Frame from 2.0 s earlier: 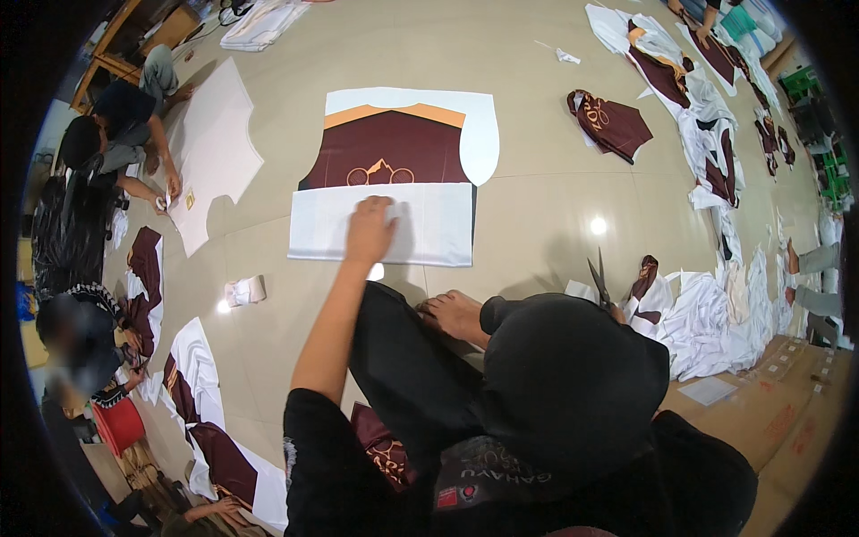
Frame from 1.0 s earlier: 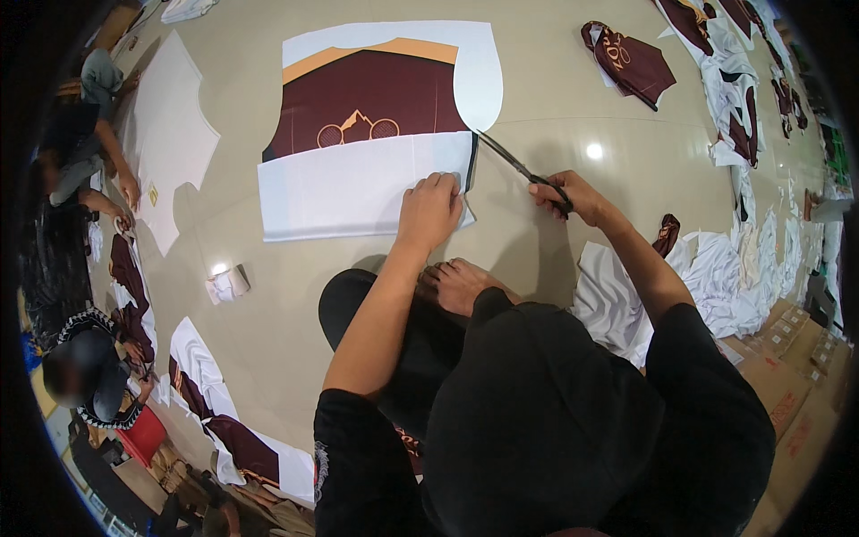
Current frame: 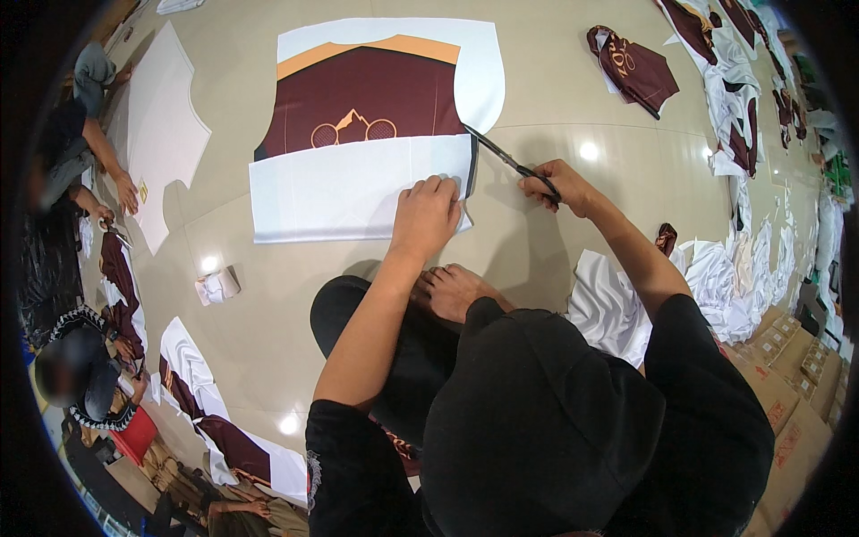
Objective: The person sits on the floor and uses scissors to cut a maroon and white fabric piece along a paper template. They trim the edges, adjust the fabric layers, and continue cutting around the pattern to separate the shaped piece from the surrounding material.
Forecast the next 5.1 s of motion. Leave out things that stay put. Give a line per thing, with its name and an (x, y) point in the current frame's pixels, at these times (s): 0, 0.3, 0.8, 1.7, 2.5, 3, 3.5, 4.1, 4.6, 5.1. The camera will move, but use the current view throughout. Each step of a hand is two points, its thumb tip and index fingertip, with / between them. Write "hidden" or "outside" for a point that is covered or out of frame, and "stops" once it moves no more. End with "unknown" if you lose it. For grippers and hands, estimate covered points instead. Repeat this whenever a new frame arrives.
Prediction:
black-handled scissors: (514, 164) (514, 165) (515, 165) (510, 171) (501, 167) (493, 161) (488, 163) (481, 165) (477, 158) (474, 158)
right hand: (520, 184)/(533, 195) (522, 185)/(533, 196) (527, 188)/(537, 197) (517, 195)/(525, 204) (506, 191)/(516, 204) (495, 183)/(505, 195) (489, 187)/(498, 198) (481, 196)/(485, 206) (471, 179)/(478, 195) (465, 177)/(473, 192)

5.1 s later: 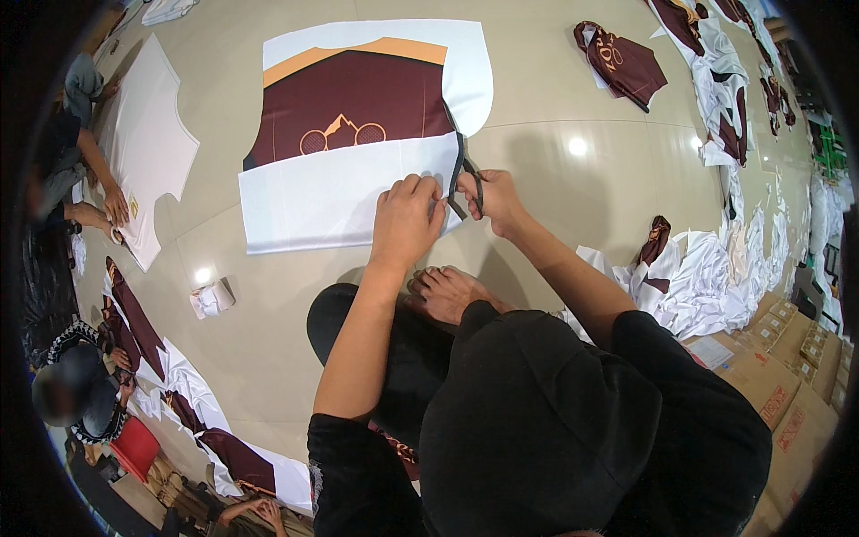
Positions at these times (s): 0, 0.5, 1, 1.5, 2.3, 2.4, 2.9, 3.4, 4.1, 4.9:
black-handled scissors: (464, 158) (461, 163) (456, 159) (453, 158) (447, 154) (447, 154) (446, 150) (444, 132) (445, 126) (440, 116)
left hand: (441, 203)/(433, 196) (436, 202)/(430, 194) (427, 203)/(418, 197) stops
right hand: (456, 178)/(465, 193) (450, 182)/(461, 197) (443, 170)/(451, 185) (442, 165)/(446, 181) (438, 153)/(436, 170) (438, 157)/(435, 171) (434, 156)/(433, 171) (431, 146)/(428, 156) (427, 145)/(425, 152) (424, 129)/(423, 140)

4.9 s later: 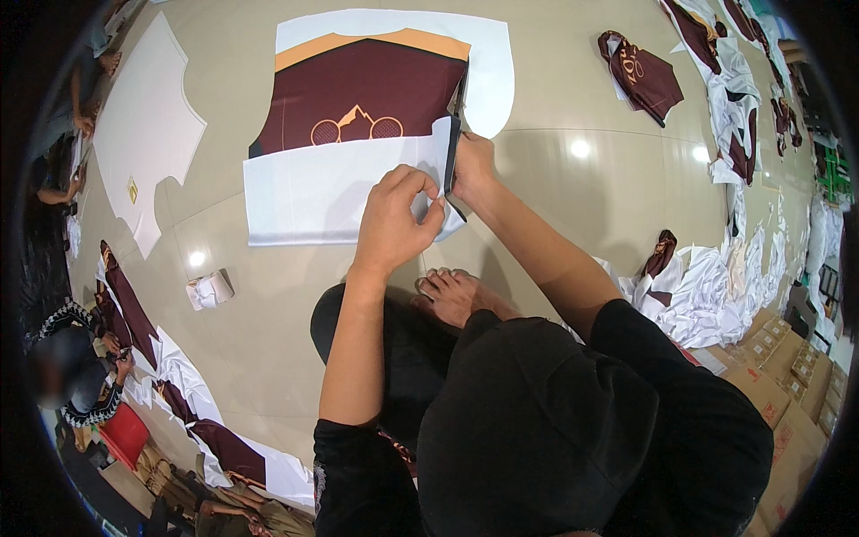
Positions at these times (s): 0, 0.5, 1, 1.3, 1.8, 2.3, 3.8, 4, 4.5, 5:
black-handled scissors: (458, 114) (459, 107) (459, 99) (459, 99) (462, 95) (461, 91) (562, 155) (540, 200) (546, 180) (534, 188)
maroon and white printed fabric panel: (365, 128) (365, 126) (364, 127) (364, 126) (365, 126) (364, 127) (387, 171) (377, 174) (379, 179) (370, 188)
left hand: (436, 203)/(428, 195) (435, 203)/(427, 195) (435, 204)/(427, 197) (435, 204)/(427, 196) (435, 204)/(427, 196) (435, 205)/(427, 196) (334, 225)/(284, 169) (317, 222)/(275, 160) (347, 246)/(289, 195) (312, 263)/(272, 208)
right hand: (441, 126)/(439, 137) (442, 125)/(437, 135) (443, 108)/(437, 124) (444, 104)/(439, 122) (443, 104)/(441, 121) (441, 102)/(440, 117) (563, 181)/(576, 174) (540, 228)/(556, 223) (543, 210)/(556, 205) (534, 216)/(552, 209)

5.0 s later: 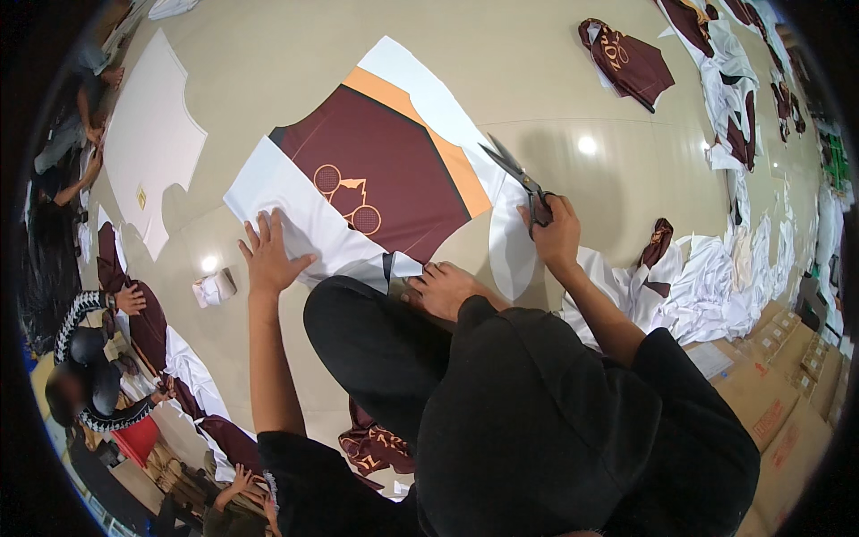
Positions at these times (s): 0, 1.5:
black-handled scissors: (523, 181) (521, 251)
left hand: (312, 260)/(273, 209) (483, 207)/(491, 216)
right hand: (524, 209)/(543, 201) (520, 275)/(527, 288)

